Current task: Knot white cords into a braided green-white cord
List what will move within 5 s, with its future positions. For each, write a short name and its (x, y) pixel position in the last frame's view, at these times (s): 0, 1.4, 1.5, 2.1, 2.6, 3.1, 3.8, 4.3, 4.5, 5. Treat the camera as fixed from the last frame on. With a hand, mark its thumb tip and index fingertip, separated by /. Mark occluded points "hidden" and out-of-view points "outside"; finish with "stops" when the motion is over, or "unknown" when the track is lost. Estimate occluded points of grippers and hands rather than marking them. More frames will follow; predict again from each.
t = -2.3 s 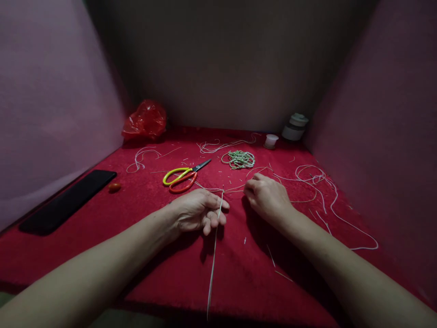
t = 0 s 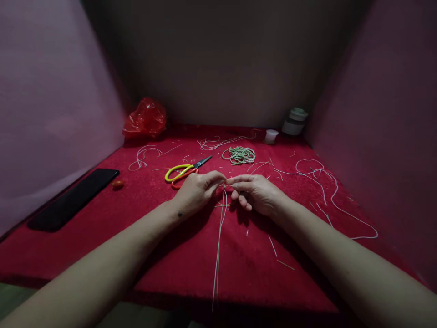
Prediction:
left hand: (222, 184)/(225, 183) (220, 182)/(218, 178) (222, 183)/(216, 186) (222, 202)/(216, 210) (220, 201)/(219, 209) (219, 200)/(216, 203) (218, 202)/(217, 204) (221, 199)/(213, 203) (226, 194)/(218, 195) (223, 190)/(221, 193)
right hand: (233, 187)/(227, 183) (229, 189)/(231, 193) (231, 187)/(233, 191) (243, 180)/(245, 184) (282, 151)/(282, 155) (309, 138)/(300, 129) (306, 142)/(302, 128) (295, 162)/(294, 161) (256, 178)/(259, 182) (237, 189)/(234, 193)

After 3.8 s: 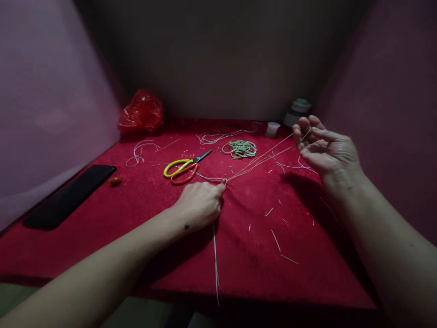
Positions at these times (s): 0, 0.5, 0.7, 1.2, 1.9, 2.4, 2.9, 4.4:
left hand: (219, 197)/(217, 199) (222, 194)/(214, 199) (227, 189)/(218, 190) (223, 185)/(221, 188) (223, 186)/(223, 190) (222, 186)/(222, 191) (230, 211)/(225, 216) unknown
right hand: (310, 134)/(306, 118) (298, 154)/(297, 153) (258, 171)/(260, 176) (237, 184)/(235, 187) (233, 181)/(231, 183) (233, 181)/(230, 183) (242, 187)/(244, 191) (246, 180)/(248, 182)

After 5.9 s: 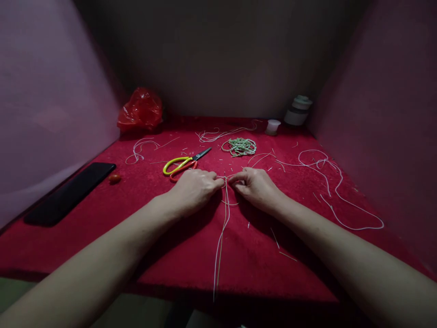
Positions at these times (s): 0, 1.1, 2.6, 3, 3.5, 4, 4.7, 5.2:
left hand: (214, 186)/(216, 187) (227, 205)/(219, 203) (231, 190)/(217, 188) (223, 185)/(219, 186) (222, 184)/(220, 186) (221, 184)/(220, 188) (228, 188)/(225, 195) (235, 194)/(238, 187)
right hand: (235, 184)/(227, 182) (254, 159)/(253, 162) (256, 164)/(250, 161) (237, 178)/(234, 182) (235, 176)/(233, 178) (230, 177)/(230, 178) (237, 182)/(239, 188) (233, 183)/(236, 189)

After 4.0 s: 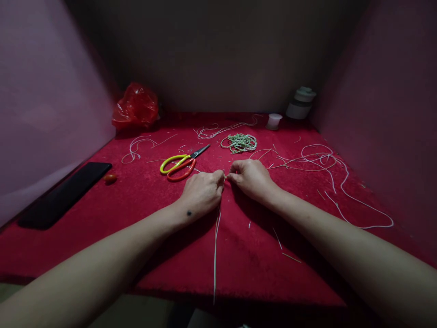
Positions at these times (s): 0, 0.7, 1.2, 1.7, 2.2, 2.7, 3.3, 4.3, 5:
white cords: (225, 177) (225, 179) (227, 182) (229, 184) (226, 184) (231, 182) (224, 180) (228, 186) (225, 179)
left hand: (221, 182)/(220, 186) (228, 187)/(225, 194) (234, 193)/(238, 186) (241, 196)/(244, 185) (220, 198)/(214, 205) unknown
right hand: (230, 175)/(230, 176) (237, 180)/(239, 186) (232, 181)/(236, 187) (232, 178)/(230, 182) (237, 179)/(239, 182) (238, 182)/(239, 184) (241, 176)/(232, 176) (231, 183)/(232, 184) (243, 171)/(247, 172)

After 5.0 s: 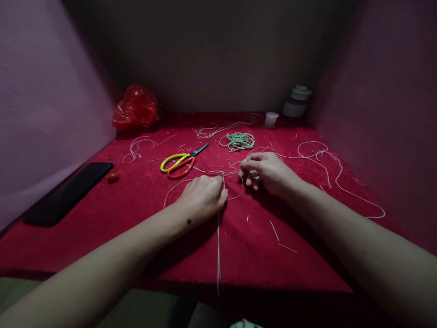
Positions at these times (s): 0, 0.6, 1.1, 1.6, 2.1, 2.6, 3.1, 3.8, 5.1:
left hand: (225, 190)/(219, 195) (219, 189)/(216, 195) (217, 189)/(215, 196) (222, 179)/(217, 182) (221, 178)/(219, 180) (219, 179)/(220, 182) (222, 184)/(219, 188) (242, 195)/(251, 189) (214, 177)/(208, 179)
right hand: (240, 168)/(244, 169) (307, 131)/(309, 131) (332, 116)/(334, 117) (229, 177)/(231, 178) (231, 174)/(231, 178) (230, 173)/(230, 174) (232, 174)/(233, 176) (233, 173)/(238, 177) (239, 182)/(228, 183)

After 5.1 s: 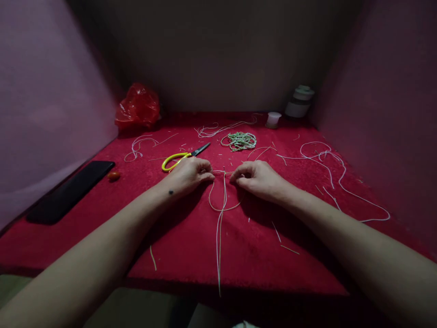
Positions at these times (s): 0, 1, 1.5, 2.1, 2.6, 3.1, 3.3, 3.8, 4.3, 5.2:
left hand: (216, 177)/(210, 179) (222, 176)/(220, 181) (220, 171)/(218, 175) (225, 192)/(220, 194) (224, 193)/(218, 195) (225, 194)/(217, 199) (230, 184)/(216, 188) (223, 178)/(218, 180) (222, 178)/(221, 181) (222, 179)/(220, 186)
right hand: (241, 181)/(230, 183) (229, 177)/(225, 178) (243, 171)/(238, 174) (283, 141)/(281, 139) (317, 130)/(326, 127) (327, 126)/(319, 127) (274, 159)/(268, 154) (235, 173)/(232, 176) (233, 171)/(231, 173) (234, 176)/(238, 182)

